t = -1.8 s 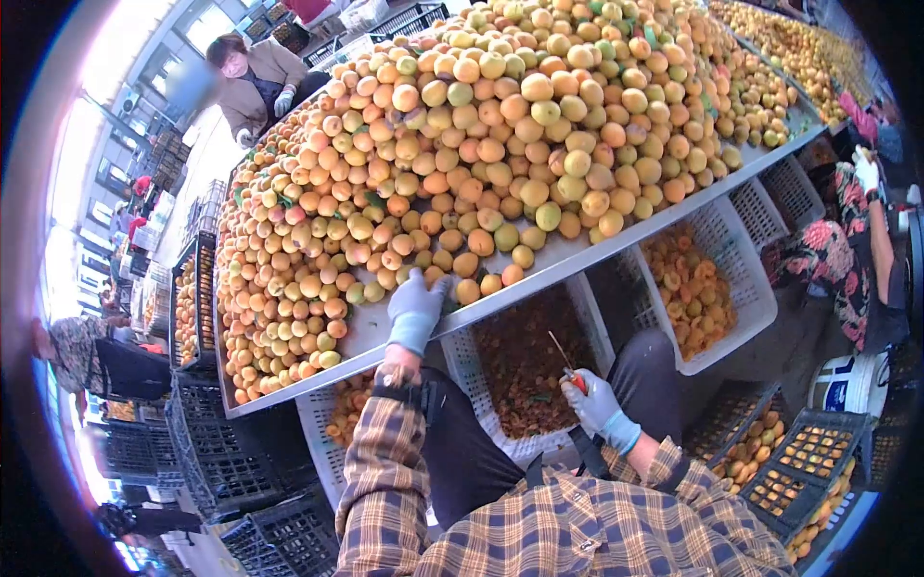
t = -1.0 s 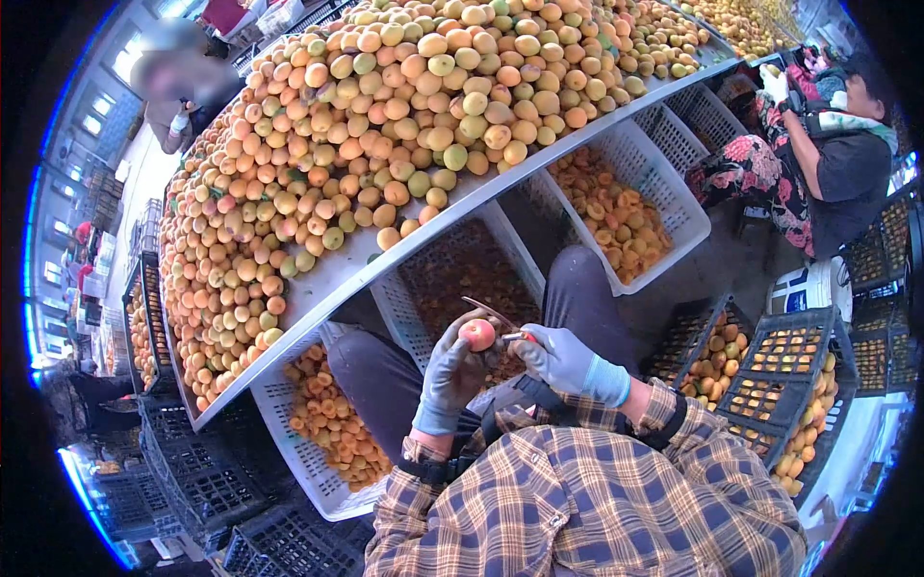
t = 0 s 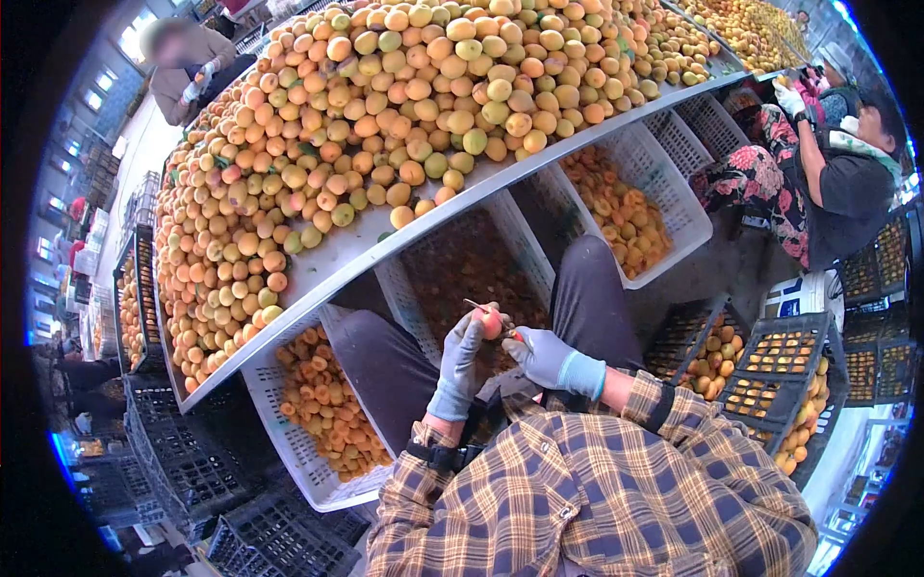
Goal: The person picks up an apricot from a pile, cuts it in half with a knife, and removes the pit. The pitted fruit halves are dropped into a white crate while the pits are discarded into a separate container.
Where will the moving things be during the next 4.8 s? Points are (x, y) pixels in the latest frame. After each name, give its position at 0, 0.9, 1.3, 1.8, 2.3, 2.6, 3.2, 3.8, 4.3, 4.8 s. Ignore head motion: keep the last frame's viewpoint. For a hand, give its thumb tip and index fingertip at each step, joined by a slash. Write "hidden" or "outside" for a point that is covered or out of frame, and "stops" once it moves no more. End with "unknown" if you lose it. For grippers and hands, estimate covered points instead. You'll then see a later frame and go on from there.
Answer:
red-handled curved knife: (508, 330) (507, 331) (507, 322) (507, 331) (502, 333) (507, 340) (499, 325) (477, 321) (519, 306) (522, 347)
red-blushed apricot: (487, 323) (478, 314) (474, 316) (486, 315) (486, 320) (469, 321) (508, 333) (481, 326) (507, 327) (486, 323)
left hand: (477, 322)/(495, 307) (461, 309)/(487, 305) (451, 309)/(478, 306) (462, 310)/(490, 305) (463, 312)/(496, 317) (446, 313)/(480, 316) (487, 309)/(516, 313) (464, 314)/(492, 314) (486, 319)/(517, 315) (460, 316)/(496, 309)
right hand: (507, 342)/(514, 343) (502, 342)/(504, 343) (493, 335)/(495, 340) (504, 343)/(514, 342) (500, 346)/(513, 339) (505, 352)/(513, 346) (502, 357)/(493, 317) (475, 338)/(478, 313) (508, 326)/(506, 313) (519, 359)/(530, 364)

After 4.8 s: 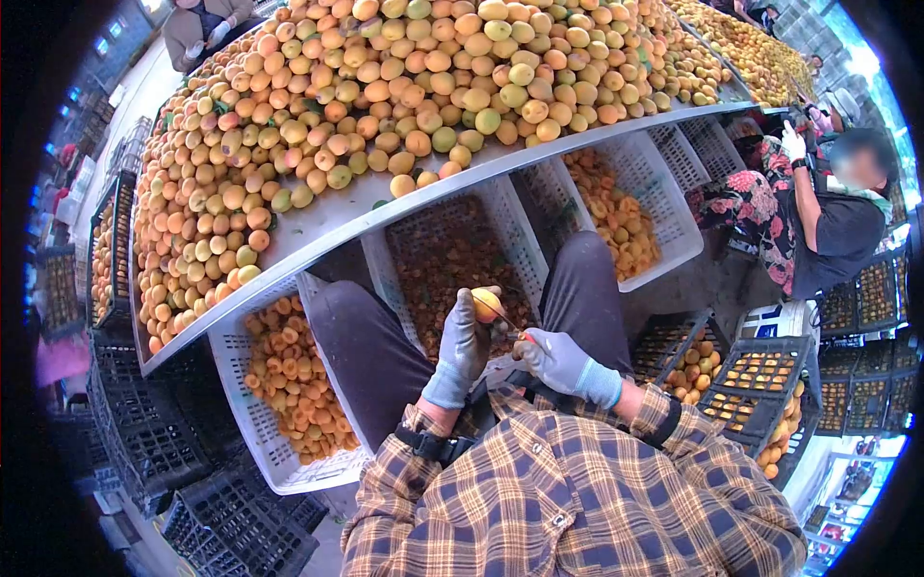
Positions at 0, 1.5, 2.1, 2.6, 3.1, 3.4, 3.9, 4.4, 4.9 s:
red-handled curved knife: (520, 333) (493, 309) (489, 309) (499, 314) (490, 314) (501, 332) (488, 315) (476, 315) (483, 301)
red-blushed apricot: (485, 304) (480, 294) (474, 298) (480, 299) (476, 300) (456, 299) (494, 319) (478, 323) (475, 310)
left hand: (460, 293)/(496, 291) (460, 285)/(494, 290) (460, 287)/(482, 292) (458, 288)/(485, 293) (454, 290)/(482, 296) (430, 293)/(454, 293) (476, 297)/(509, 308) (468, 305)/(490, 311) (454, 300)/(481, 308)
right hand: (518, 345)/(525, 353) (489, 318)/(496, 322) (485, 319)/(490, 327) (494, 324)/(499, 331) (486, 323)/(495, 326) (501, 345)/(510, 343) (499, 339)/(499, 295) (473, 334)/(480, 307) (470, 322)/(479, 297)

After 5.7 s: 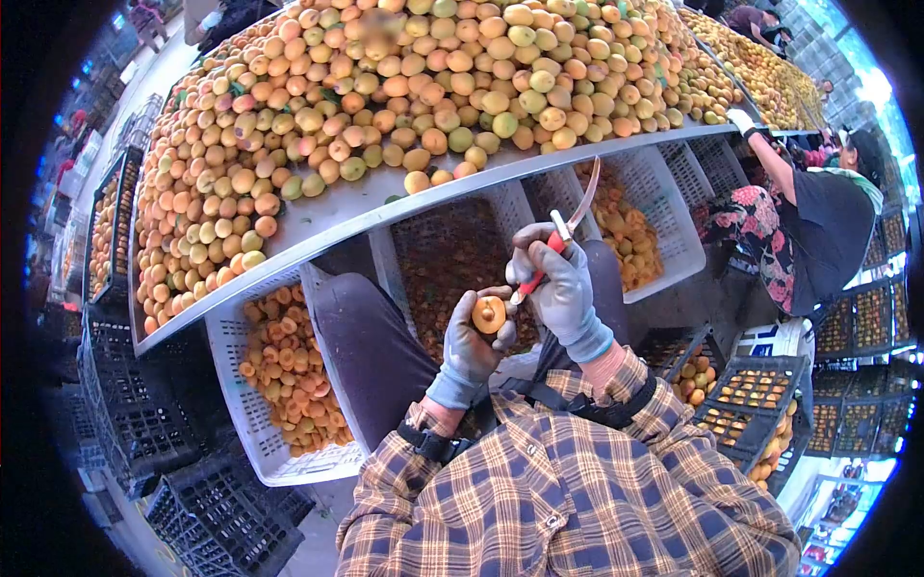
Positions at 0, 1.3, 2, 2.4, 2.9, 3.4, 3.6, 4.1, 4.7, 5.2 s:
red-handled curved knife: (560, 237) (563, 278) (561, 252) (550, 264) (550, 254) (545, 258) (516, 274) (525, 286) (505, 310) (501, 300)
red-blushed apricot: (488, 314) (509, 323) (500, 327) (498, 324) (491, 326) (495, 321) (494, 332) (498, 339) (464, 316) hidden
left hand: (468, 291)/(502, 289) (487, 300)/(512, 300) (484, 307)/(505, 310) (490, 307)/(497, 312) (474, 307)/(493, 306) (475, 304)/(496, 305) (481, 309)/(497, 310) (494, 310)/(508, 320) (444, 297)/(471, 292) (352, 210)/(347, 197)
right hand: (537, 244)/(520, 235) (537, 270)/(526, 283) (545, 241)/(537, 267) (527, 257)/(516, 268) (527, 248)/(523, 270) (519, 256)/(511, 264) (487, 278)/(486, 292) (495, 296)/(500, 306) (490, 327)/(482, 322) (498, 320)/(501, 305)

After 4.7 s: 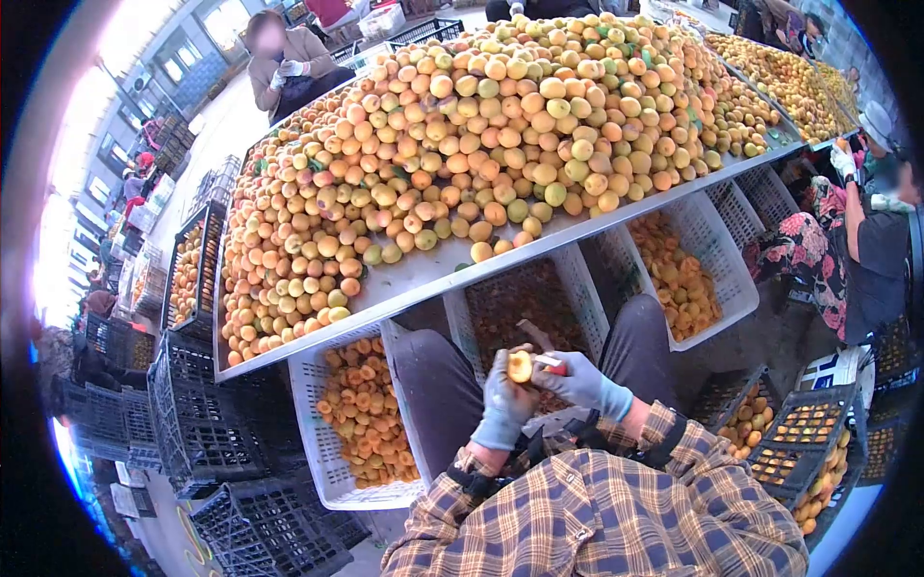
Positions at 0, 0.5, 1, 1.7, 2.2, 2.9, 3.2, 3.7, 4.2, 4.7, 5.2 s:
red-handled curved knife: (550, 361) (556, 353) (556, 349) (576, 337) (553, 365) (552, 357) (547, 348) (543, 349) (552, 361) (556, 372) (552, 375)
yellow-orange apricot: hidden hidden hidden (532, 330) (525, 346) (528, 337) (531, 345) stops
left hand: (503, 350)/(526, 346) (424, 279)/(420, 268) (500, 223)/(493, 194) (512, 318)/(536, 306) (509, 338)/(527, 323) (532, 336)/(537, 325) (520, 337)/(542, 336) (517, 335)/(540, 342) (525, 335)/(531, 326) (526, 338)/(539, 335) (514, 337)/(544, 345)
right hand: (536, 374)/(532, 370) (552, 370)/(557, 358) (553, 357)/(551, 355) (581, 348)/(568, 366) (558, 377)/(555, 389) (553, 368)/(547, 376) (551, 360)/(550, 377) (549, 357)/(555, 377) (555, 366)/(551, 386) (550, 377)/(555, 383) (547, 382)/(554, 382)

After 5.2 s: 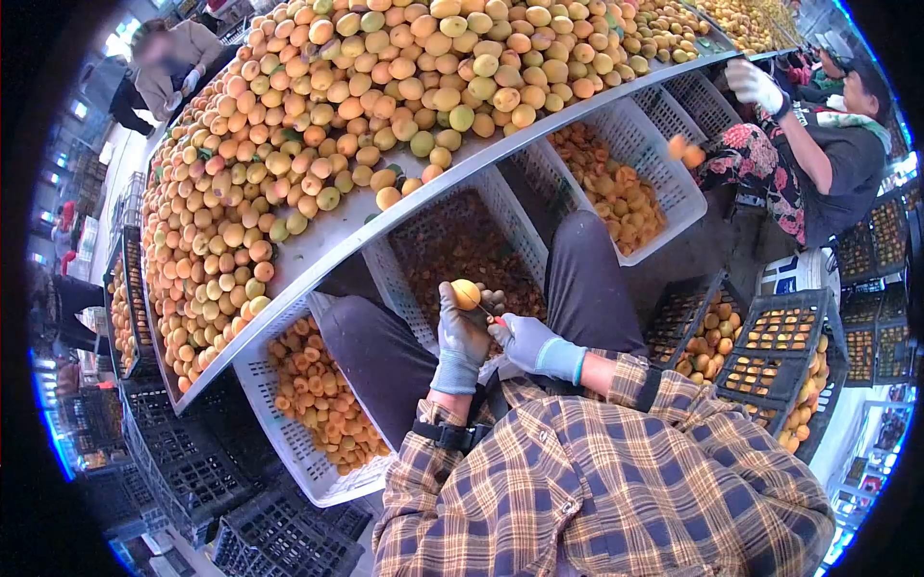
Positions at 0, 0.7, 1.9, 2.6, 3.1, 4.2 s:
red-handled curved knife: (494, 317) (481, 298) (479, 233) (494, 258) (497, 287) (473, 312)
yellow-orange apricot: (463, 294) (485, 305) (471, 305) (481, 329) hidden (467, 304)
left hand: (441, 284)/(477, 287) (463, 287)/(496, 282) (445, 288)/(473, 282) (450, 299)/(479, 289) (464, 302)/(478, 285) (437, 288)/(472, 277)
right hand: (489, 327)/(499, 324) (485, 324)/(480, 283) (455, 242)/(436, 234) (462, 268)/(463, 286) (457, 288)/(462, 290) (472, 328)/(477, 306)

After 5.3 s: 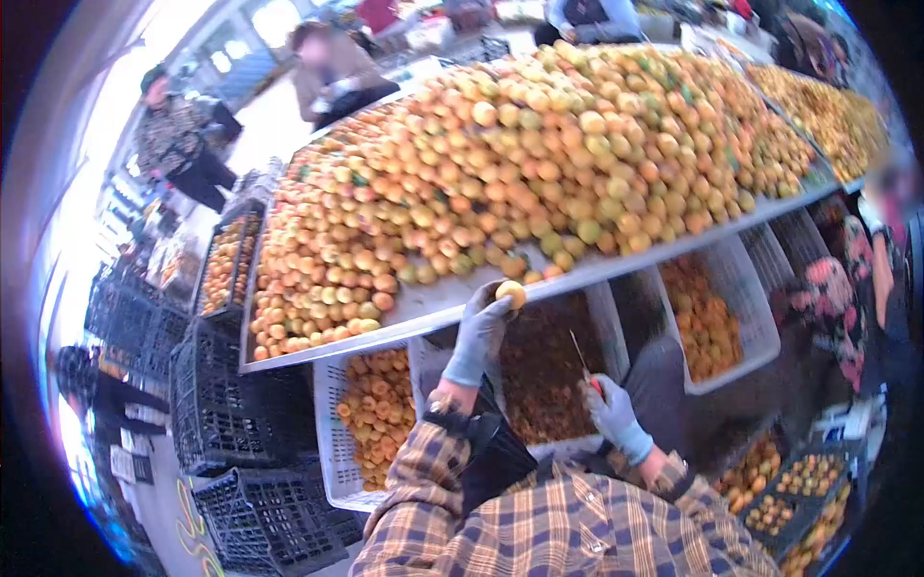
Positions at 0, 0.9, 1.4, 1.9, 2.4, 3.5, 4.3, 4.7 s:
red-handled curved knife: (591, 379) (575, 390) (575, 392) (578, 389) (575, 386) (578, 392) (604, 383) (574, 390)
pale yellow apricot: (510, 294) (562, 376) (563, 377) (564, 379) (564, 379) (564, 381) (562, 379) hidden
left hand: (508, 299)/(506, 280) (555, 376)/(564, 366) (549, 370)/(570, 371) (558, 373)/(573, 377) (555, 370)/(571, 377) (561, 373)/(569, 378) (544, 369)/(575, 376) (556, 378)/(580, 380)
right hand: (583, 393)/(586, 387) (572, 402)/(575, 409) (569, 401)/(576, 406) (571, 398)/(576, 405) (570, 399)/(575, 405) (569, 396)/(572, 409) (587, 397)/(595, 391) (572, 411)/(579, 381)

